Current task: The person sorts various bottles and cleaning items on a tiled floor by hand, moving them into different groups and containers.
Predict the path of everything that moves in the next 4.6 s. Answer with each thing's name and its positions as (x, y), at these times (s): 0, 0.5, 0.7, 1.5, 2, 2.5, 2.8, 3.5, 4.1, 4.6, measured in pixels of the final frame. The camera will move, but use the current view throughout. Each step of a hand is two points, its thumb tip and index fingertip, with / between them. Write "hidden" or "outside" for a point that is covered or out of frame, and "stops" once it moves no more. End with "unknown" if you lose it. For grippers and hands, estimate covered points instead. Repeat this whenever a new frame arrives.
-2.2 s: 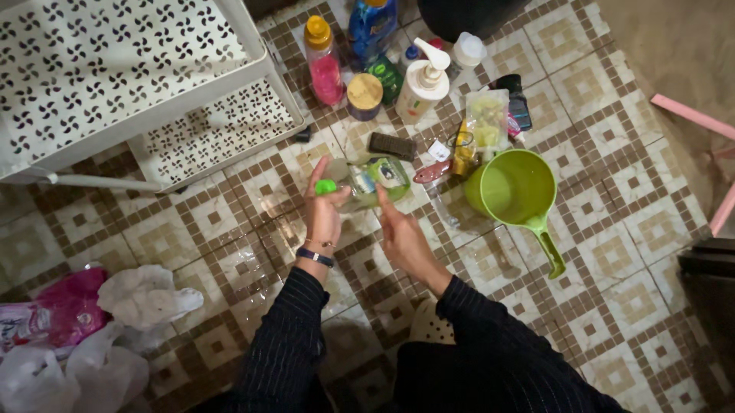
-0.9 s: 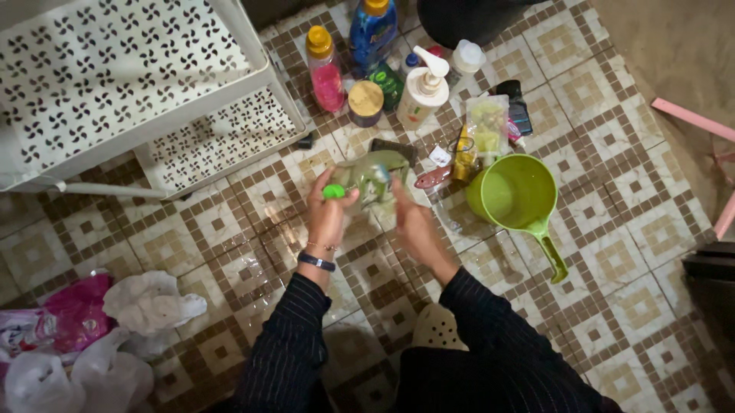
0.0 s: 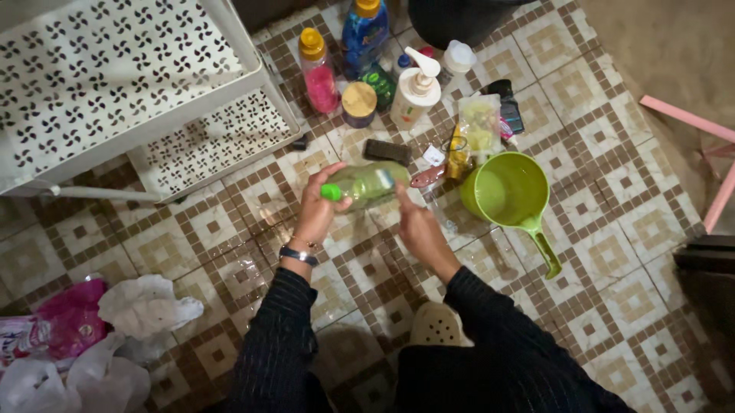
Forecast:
clear bottle of green liquid with green cap: (365, 185) (363, 191) (365, 190) (360, 181) (360, 179) (367, 137) (376, 147) (353, 174) (351, 191) (357, 201)
blue toothbrush: (397, 194) (398, 194) (377, 196) (397, 192) (402, 186) (399, 215) (415, 186) (396, 184) (362, 197) (384, 191)
left hand: (353, 200)/(348, 162) (359, 199)/(336, 175) (361, 198)/(339, 177) (349, 189)/(327, 173) (350, 187)/(319, 172) (358, 172)/(322, 150) (387, 126)/(339, 103) (349, 169)/(299, 155) (345, 203)/(311, 193) (350, 217)/(317, 189)
right hand: (404, 213)/(398, 176) (405, 217)/(396, 177) (387, 220)/(378, 180) (396, 215)/(394, 173) (396, 218)/(398, 170) (404, 239)/(395, 199) (415, 203)/(413, 173) (397, 206)/(391, 169) (382, 225)/(371, 179) (396, 222)/(381, 188)

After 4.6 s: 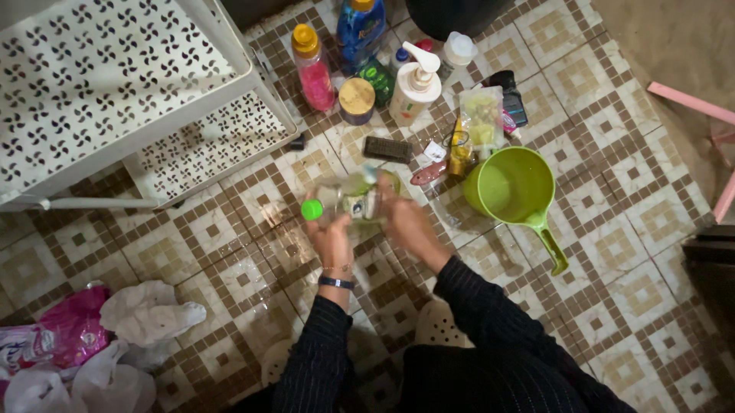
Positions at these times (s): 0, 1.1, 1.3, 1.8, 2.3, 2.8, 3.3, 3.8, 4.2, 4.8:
clear bottle of green liquid with green cap: (354, 201) (343, 186) (341, 193) (333, 199) (339, 194) (346, 195) (343, 191) (340, 190) (341, 191) (347, 193)
blue toothbrush: (381, 189) (374, 197) (402, 189) (381, 194) (402, 199) (402, 193) (398, 196) (386, 190) (402, 192) (393, 189)
left hand: (346, 217)/(313, 190) (324, 188)/(301, 177) (322, 197)/(294, 190) (319, 204)/(290, 193) (325, 205)/(289, 191) (330, 198)/(305, 199) (332, 192)/(307, 188) (329, 191)/(304, 192) (325, 193)/(308, 191) (344, 205)/(297, 183)
right hand: (393, 221)/(378, 187) (385, 224)/(375, 180) (399, 209)/(396, 171) (387, 221)/(381, 175) (402, 219)/(401, 186) (399, 218)/(395, 177) (400, 222)/(400, 182) (394, 222)/(388, 175) (399, 212)/(399, 174) (395, 215)/(395, 177)

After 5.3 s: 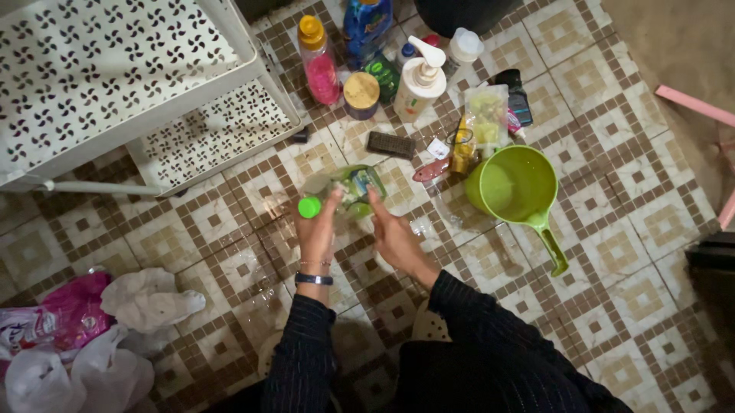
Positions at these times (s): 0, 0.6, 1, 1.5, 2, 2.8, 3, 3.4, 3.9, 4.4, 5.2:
clear bottle of green liquid with green cap: (345, 192) (348, 191) (337, 189) (334, 196) (334, 194) (331, 193) (332, 192) (346, 195) (349, 202) (332, 197) (318, 194)
blue toothbrush: (374, 195) (401, 184) (363, 203) (365, 200) (371, 209) (379, 199) (388, 200) (392, 195) (387, 204) (365, 201) (375, 194)
left hand: (337, 194)/(320, 190) (342, 215)/(315, 180) (327, 198)/(292, 183) (324, 202)/(289, 181) (322, 201)/(288, 181) (319, 199)/(283, 182) (321, 201)/(283, 181) (336, 221)/(301, 183) (349, 202)/(326, 194) (336, 197)/(320, 197) (290, 192)/(310, 189)
right hand: (383, 232)/(381, 189) (398, 204)/(395, 170) (379, 230)/(370, 189) (383, 227)/(378, 184) (387, 237)/(386, 192) (396, 230)/(393, 186) (398, 231)/(396, 186) (398, 223)/(395, 183) (393, 228)/(389, 186) (383, 225)/(370, 186) (382, 209)/(370, 175)

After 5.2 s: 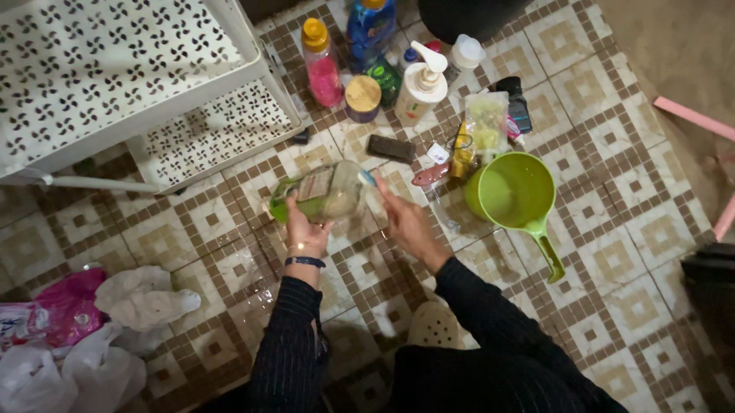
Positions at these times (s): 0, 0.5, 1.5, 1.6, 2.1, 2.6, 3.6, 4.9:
clear bottle of green liquid with green cap: (318, 194) (325, 195) (437, 175) (442, 172) (447, 165) (450, 162) (449, 187) (324, 181)
blue toothbrush: (380, 189) (365, 210) (423, 218) stops
left hand: (290, 191)/(310, 189) (300, 194)/(316, 194) (438, 196)/(420, 156) (441, 193)/(425, 150) (442, 191)/(439, 141) (444, 190)/(446, 139) (441, 207)/(449, 161) (339, 215)/(323, 179)
right hand: (382, 210)/(371, 175) (376, 221)/(364, 186) (502, 161)/(492, 163) (501, 149)/(486, 153) (503, 176)/(507, 181) (498, 145)/(491, 150) (509, 170)/(505, 173) (348, 215)/(334, 146)

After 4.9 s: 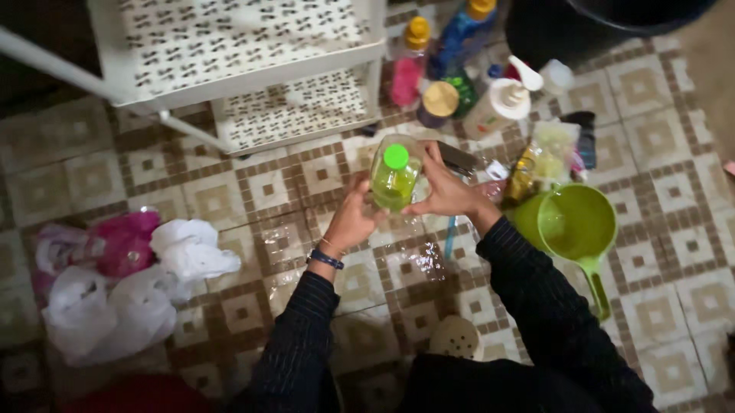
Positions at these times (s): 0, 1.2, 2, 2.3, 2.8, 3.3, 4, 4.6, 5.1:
clear bottle of green liquid with green cap: (395, 174) (329, 80) (348, 62) stops
blue toothbrush: (451, 227) (451, 227) (452, 208) (458, 203) (534, 208) (482, 238) (482, 238) (498, 208) (471, 205)
bottle of pink liquid with yellow cap: (409, 64) (409, 64) (409, 64) (405, 59) (442, 172) (450, 171) (465, 166) (458, 170) (455, 163)
left hand: (393, 211)/(385, 173) (325, 77)/(324, 71) (423, 94)/(388, 67) (425, 64)/(394, 46) (450, 177)/(429, 145) (455, 187)/(459, 149) (480, 176)/(487, 147) (463, 185)/(466, 145) (462, 178)/(456, 140)
right hand: (403, 212)/(403, 144) (390, 133)/(384, 104) (450, 196)/(462, 199) (449, 209)/(457, 209) (523, 221)/(522, 212) (523, 215)/(524, 217) (509, 178)/(505, 179) (499, 229)/(500, 205) (474, 230)/(470, 209)

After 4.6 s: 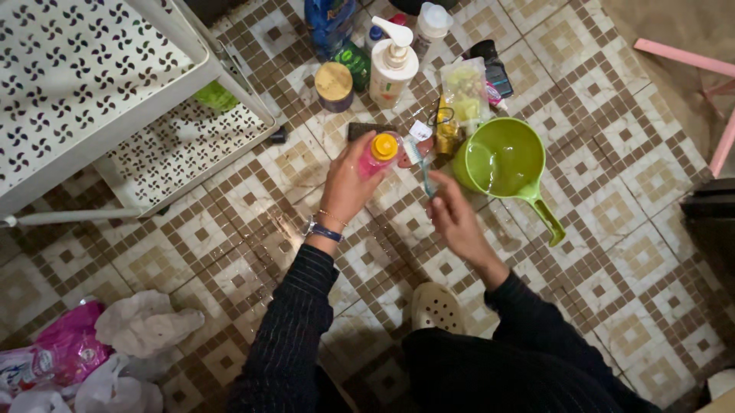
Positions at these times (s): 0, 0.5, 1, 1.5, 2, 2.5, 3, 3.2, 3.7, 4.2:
blue toothbrush: (427, 181) (401, 187) (399, 185) (392, 159) (425, 177) (416, 186) (406, 188) (405, 184) (388, 182) (368, 164)
bottle of pink liquid with yellow cap: (376, 157) (370, 151) (369, 150) (369, 155) (382, 156) (380, 156) (376, 166) (370, 171) (355, 169) (352, 170)
left hand: (385, 171)/(372, 130) (381, 165)/(361, 128) (375, 166)/(362, 123) (384, 160)/(356, 119) (384, 168)/(368, 125) (383, 172)/(379, 118) (385, 164)/(368, 122) (379, 171)/(367, 141) (359, 176)/(356, 144) (364, 180)/(344, 128)
right hand: (436, 201)/(431, 176) (412, 210)/(404, 190) (410, 207)/(402, 202) (405, 194)/(397, 155) (425, 199)/(426, 164) (427, 214)/(419, 174) (422, 225)/(413, 180) (416, 212)/(407, 174) (399, 217)/(389, 179) (383, 205)/(375, 164)

